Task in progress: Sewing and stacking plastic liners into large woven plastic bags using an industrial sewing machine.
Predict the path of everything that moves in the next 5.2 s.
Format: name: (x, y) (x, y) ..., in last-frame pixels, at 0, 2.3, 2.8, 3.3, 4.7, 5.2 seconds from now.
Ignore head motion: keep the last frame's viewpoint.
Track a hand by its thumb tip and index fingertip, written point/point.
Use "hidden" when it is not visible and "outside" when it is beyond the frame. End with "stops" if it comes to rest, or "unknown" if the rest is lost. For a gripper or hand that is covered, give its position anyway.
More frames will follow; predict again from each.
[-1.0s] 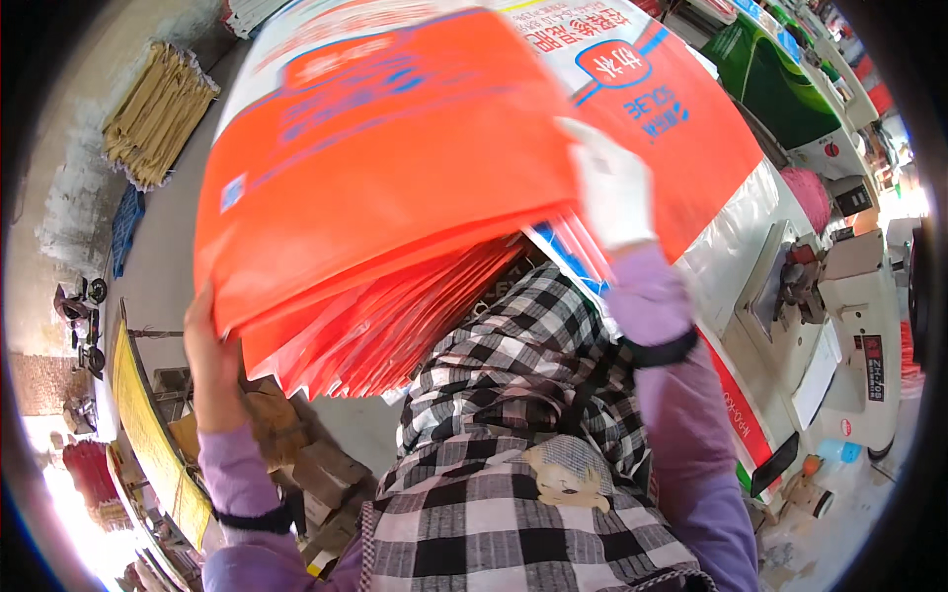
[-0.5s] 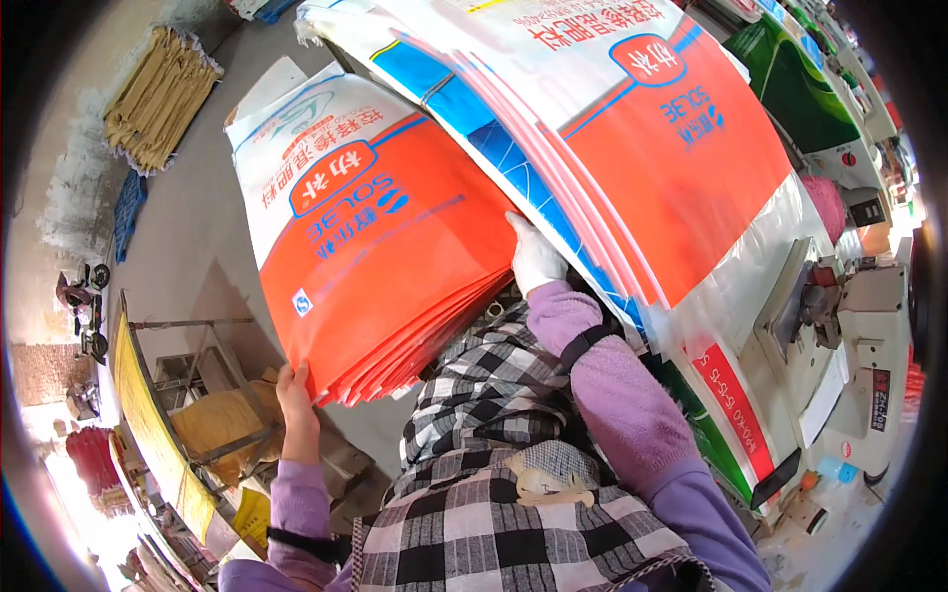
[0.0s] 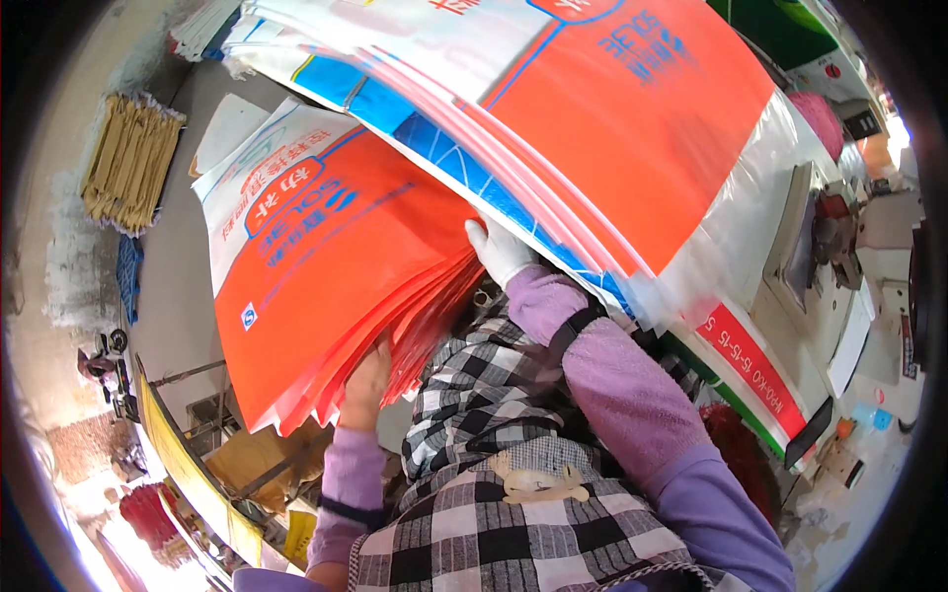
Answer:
left hand: (377, 352)/(366, 325) (413, 392)/(397, 368) (425, 389)/(409, 376) (422, 413)/(409, 403) (420, 403)/(414, 392) (426, 408)/(422, 396)
right hand: (468, 226)/(477, 199) (492, 234)/(498, 223) (485, 230)/(492, 218) (495, 238)/(500, 228) (518, 245)/(514, 234) (509, 238)/(512, 231)

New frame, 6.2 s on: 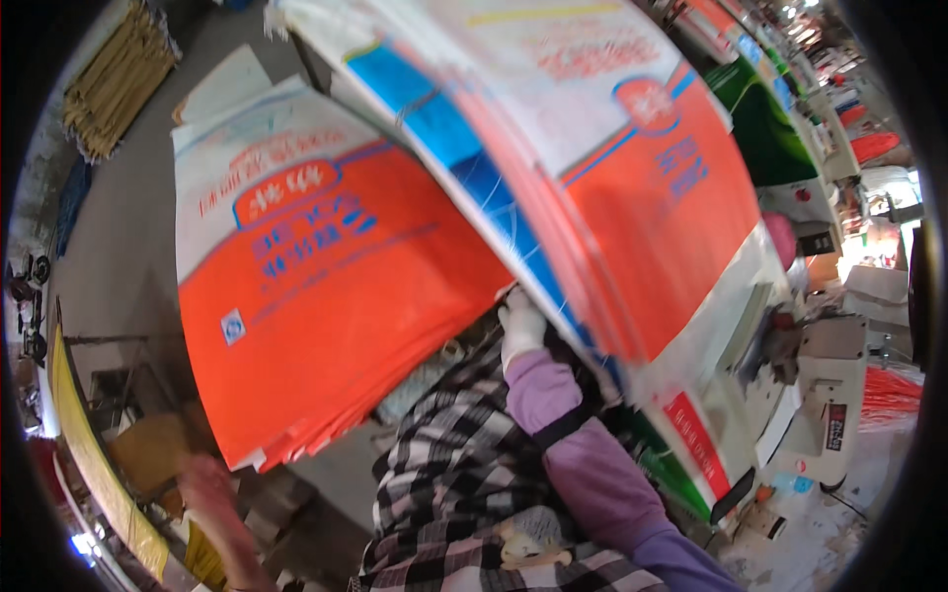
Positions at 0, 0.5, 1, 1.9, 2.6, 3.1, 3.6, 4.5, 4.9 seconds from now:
stack of orange and white woven bags: (299, 215) (294, 234) (284, 224) (284, 229) (484, 200) stops
dark plywood board: (422, 382) (424, 393) (438, 401) (383, 321) (577, 344) stops
orange and white woven bag with plastic liner: (637, 107) (637, 107) (637, 107) (637, 107) (637, 107) (629, 120) (611, 104) (634, 111) (626, 114)
left hand: (213, 476)/(210, 459) (285, 436)/(293, 423) (291, 416)/(285, 399) (327, 427)/(312, 395) (294, 327)/(275, 304) (667, 366)/(672, 352) (671, 337)/(674, 333) (695, 284)/(697, 243) (640, 307)/(627, 293)
right hand: (512, 296)/(509, 292) (450, 343)/(448, 344) (472, 394)/(462, 401) (462, 348)/(461, 336) (450, 427)/(434, 400) (833, 349)/(851, 316) (698, 344)/(679, 329) (703, 358)/(706, 356) (662, 328)/(663, 321)

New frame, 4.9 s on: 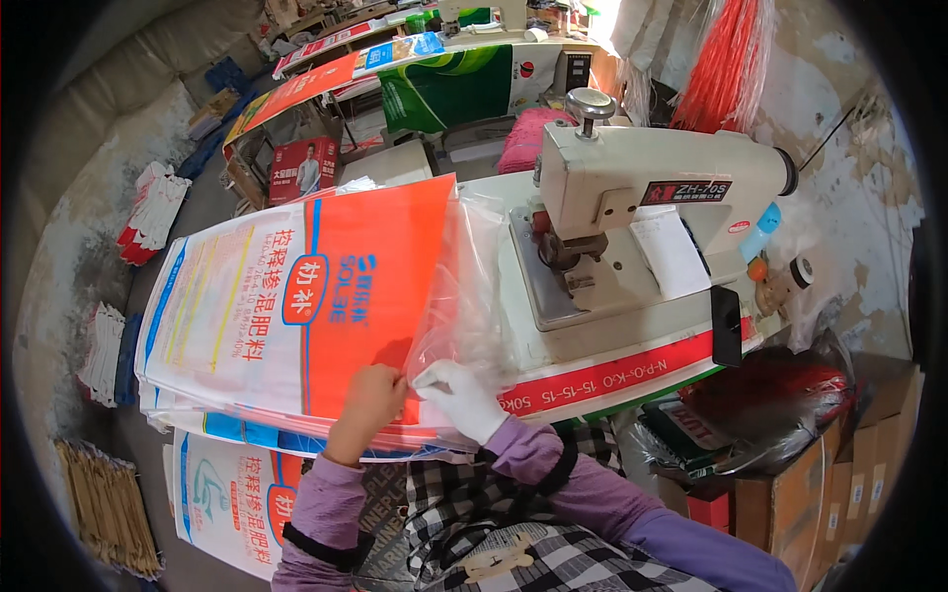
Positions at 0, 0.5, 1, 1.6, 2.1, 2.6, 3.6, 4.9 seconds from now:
orange and white woven bag with plastic liner: (301, 293) (301, 301) (302, 300) (281, 364) (275, 382) (258, 361) (389, 270) (386, 313)
left hand: (420, 381)/(410, 381) (420, 395)/(419, 404) (420, 392)/(421, 396) (326, 524)/(322, 515) (325, 550)/(318, 541) (229, 209)/(238, 202) (509, 267)/(520, 250) (518, 486)/(529, 472)
right hand: (419, 392)/(419, 385) (447, 436)/(434, 422) (504, 394)/(496, 374) (477, 294)/(484, 270) (456, 317)/(464, 304) (405, 421)/(391, 390) (574, 401)/(563, 382) (550, 424)/(559, 386)

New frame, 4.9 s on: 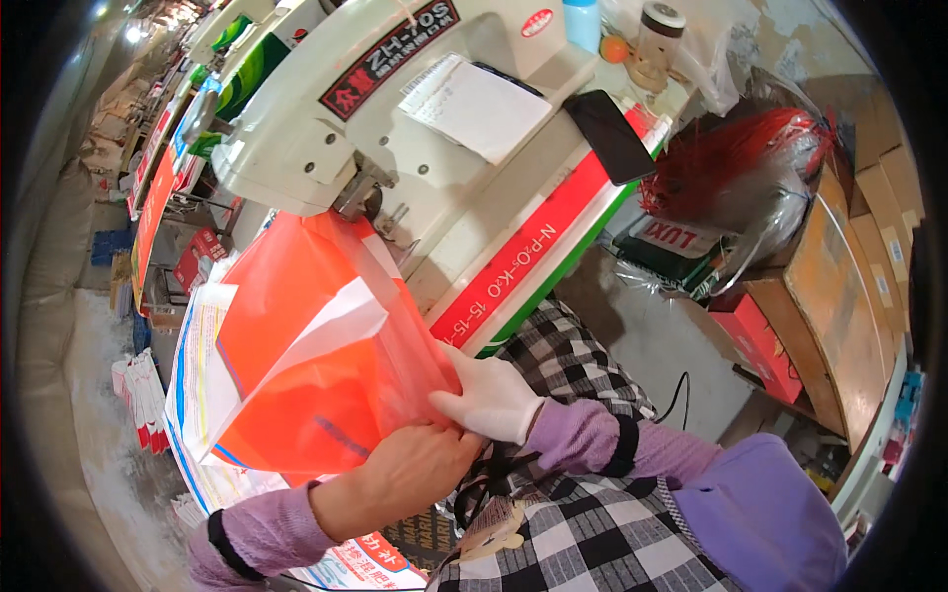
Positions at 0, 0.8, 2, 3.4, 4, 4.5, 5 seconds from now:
orange and white woven bag with plastic liner: (281, 370) (255, 345) (269, 363) (215, 418) (230, 404) (243, 397) (258, 416)
left hand: (448, 461)/(452, 442) (396, 322)/(392, 312) (510, 469)/(486, 451) (145, 481)/(164, 503) (147, 406)/(149, 396) (371, 295)/(358, 265) (487, 373)/(478, 337)
right hand: (442, 386)/(434, 338) (426, 368)/(420, 328) (435, 350)/(437, 310) (391, 373)/(384, 349) (423, 483)/(407, 462) (474, 452)/(505, 450) (517, 420)/(536, 420)

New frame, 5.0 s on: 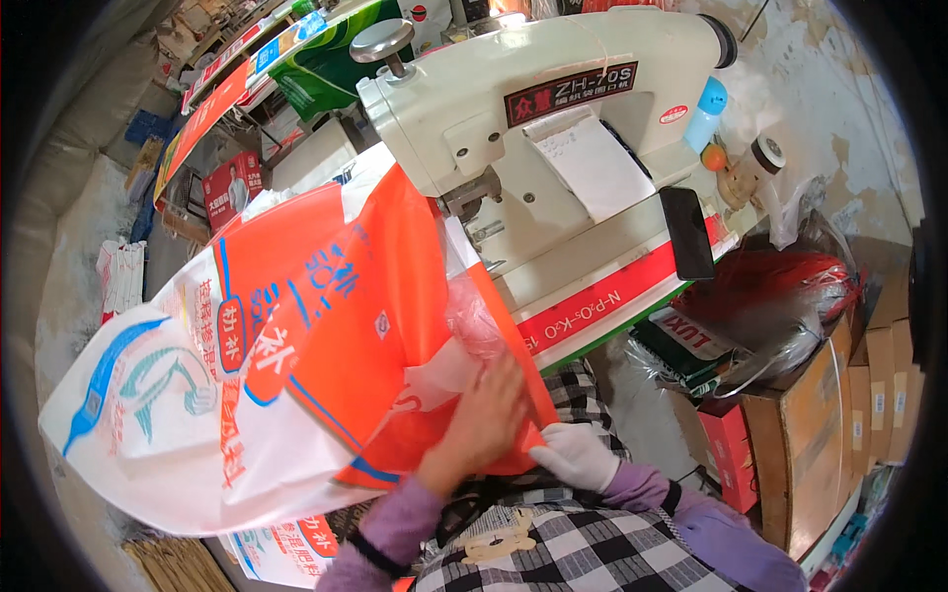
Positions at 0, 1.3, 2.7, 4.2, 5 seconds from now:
orange and white woven bag with plastic liner: (267, 363) (200, 395) (203, 417) (167, 463) (283, 554)
left hand: (515, 402)/(519, 366) (337, 482)/(317, 448) (278, 504)/(285, 486) (335, 542)/(337, 518) outside
right hand: (534, 455)/(546, 459) (353, 470)/(346, 461) (412, 531)/(409, 505) (294, 305)/(304, 265) (373, 448)/(357, 451)

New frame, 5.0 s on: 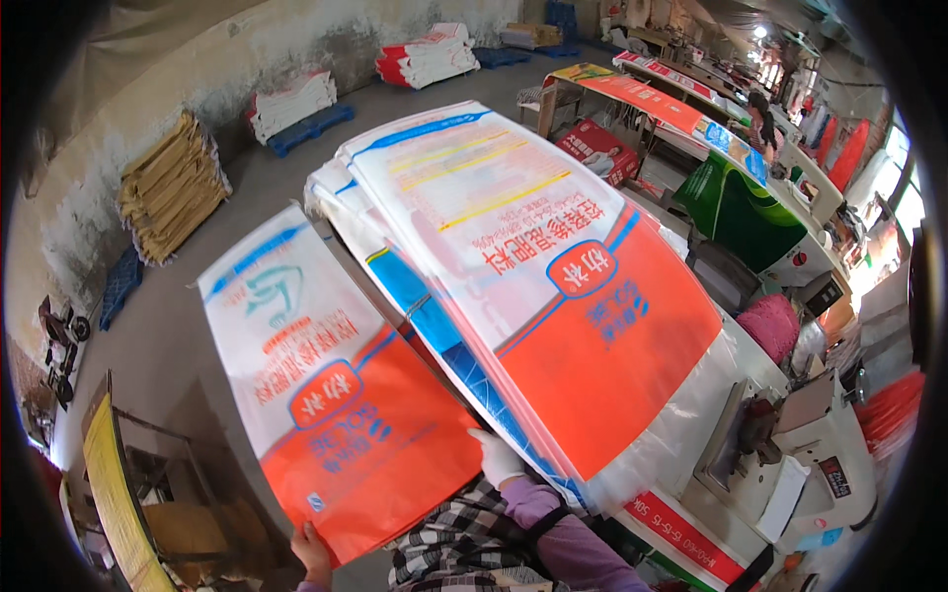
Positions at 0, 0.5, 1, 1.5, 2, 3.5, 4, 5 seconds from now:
orange and white woven bag with plastic liner: (329, 394) (362, 391) stops
left hand: (310, 522)/(308, 519) (449, 456)/(475, 380) (589, 450)/(648, 369) (596, 445)/(640, 370) (590, 434)/(625, 367) (616, 473)/(621, 467) (611, 443)/(614, 443) (586, 418)/(572, 426)
right hand: (488, 443)/(476, 427) (581, 484)/(607, 421) (644, 463)/(676, 393) (633, 452)/(663, 386) (627, 446)/(654, 385) (657, 452)/(636, 441) (637, 440)/(615, 447) (576, 457)/(579, 438)

